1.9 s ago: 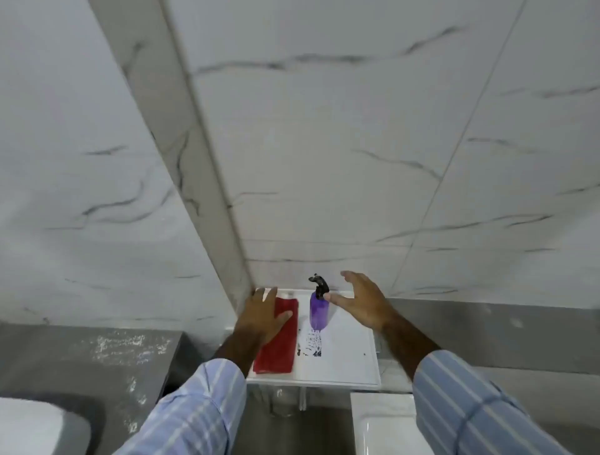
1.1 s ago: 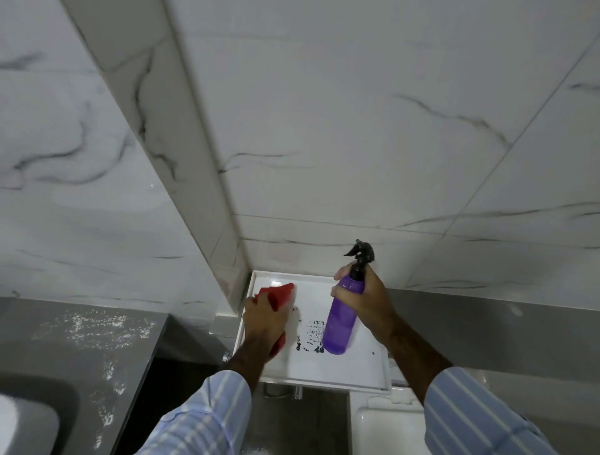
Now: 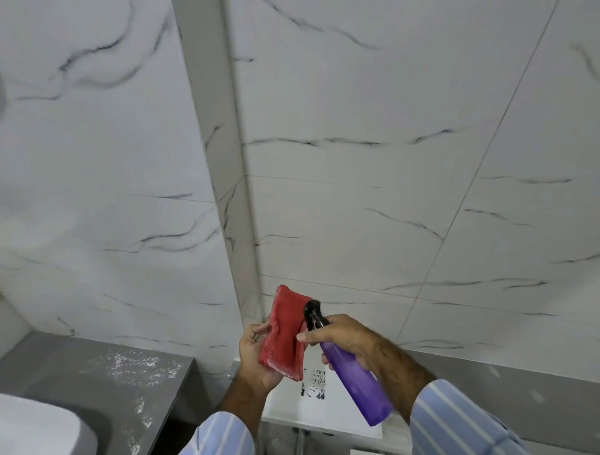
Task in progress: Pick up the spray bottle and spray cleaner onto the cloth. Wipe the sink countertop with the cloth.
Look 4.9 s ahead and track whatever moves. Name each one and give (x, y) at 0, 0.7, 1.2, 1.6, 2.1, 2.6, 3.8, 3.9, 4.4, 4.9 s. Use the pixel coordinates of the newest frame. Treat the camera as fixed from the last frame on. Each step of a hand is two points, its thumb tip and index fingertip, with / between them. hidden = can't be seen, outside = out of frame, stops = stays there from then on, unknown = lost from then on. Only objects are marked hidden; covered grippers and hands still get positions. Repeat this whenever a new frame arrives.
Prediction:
purple spray bottle: (350, 370) (326, 343) (326, 348) (326, 348) hidden hidden hidden hidden hidden hidden
red cloth: (286, 333) (271, 345) (265, 360) (232, 402) (102, 372) (73, 379) (132, 361) (144, 365) (121, 361) (115, 361)
left hand: (273, 325)/(287, 316) (259, 340)/(272, 330) (253, 357)/(268, 345) (211, 395)/(239, 368) (69, 386)/(74, 379) (36, 382)/(49, 377) outside outside outside outside
right hand: (299, 343)/(308, 341) (310, 329)/(313, 333) (307, 337)/(334, 326) (256, 366)/(251, 360) (128, 353)/(133, 347) (103, 406)/(89, 394) (122, 386)/(128, 364) (133, 391)/(142, 368) (115, 381)/(117, 359) (105, 380)/(108, 359)

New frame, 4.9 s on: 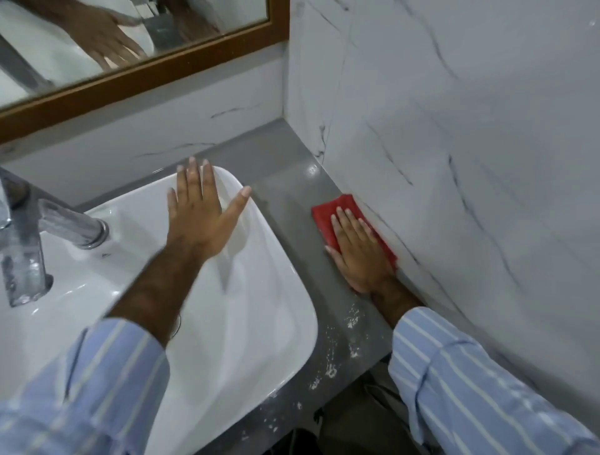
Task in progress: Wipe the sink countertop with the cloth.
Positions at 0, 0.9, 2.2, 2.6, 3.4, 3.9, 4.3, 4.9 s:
red cloth: (350, 235) (369, 300) (358, 333) (288, 392) (249, 428) outside outside outside
left hand: (243, 192)/(202, 165) outside/(146, 397) outside/(127, 410) outside/(120, 412) outside/(1, 453) outside outside unknown
right hand: (329, 247)/(339, 220) (338, 309)/(350, 273) (340, 349)/(351, 316) (267, 415)/(274, 376) (220, 447)/(238, 411) outside outside outside

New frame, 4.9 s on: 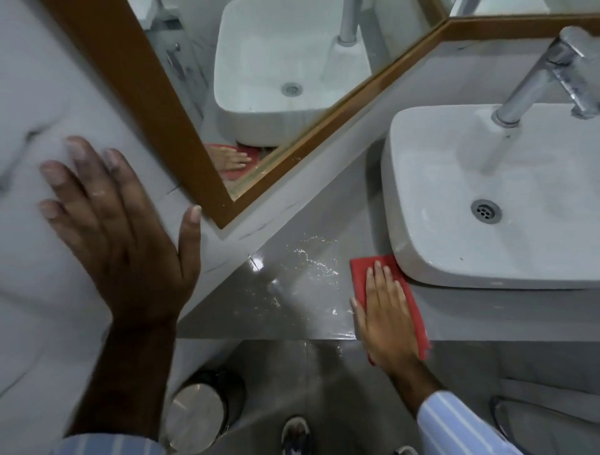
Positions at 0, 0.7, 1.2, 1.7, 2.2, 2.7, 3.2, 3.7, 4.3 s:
red cloth: (388, 305) (356, 270) (325, 291) (296, 305) (270, 309) (350, 312) (420, 321) (422, 323) (578, 402)
left hand: (185, 206)/(101, 164) (183, 204)/(102, 161) (182, 201)/(104, 159) (184, 198)/(106, 160) (188, 195)/(111, 159) (188, 200)/(115, 161) (225, 235)/(167, 201) (396, 303)/(375, 293) (523, 366)/(517, 361)
right hand: (358, 301)/(375, 273) (327, 273)/(335, 243) (304, 307)/(300, 273) (277, 328)/(266, 295) (243, 330)/(241, 295) (322, 316)/(332, 288) (390, 336)/(393, 299) (446, 344)/(463, 347) outside

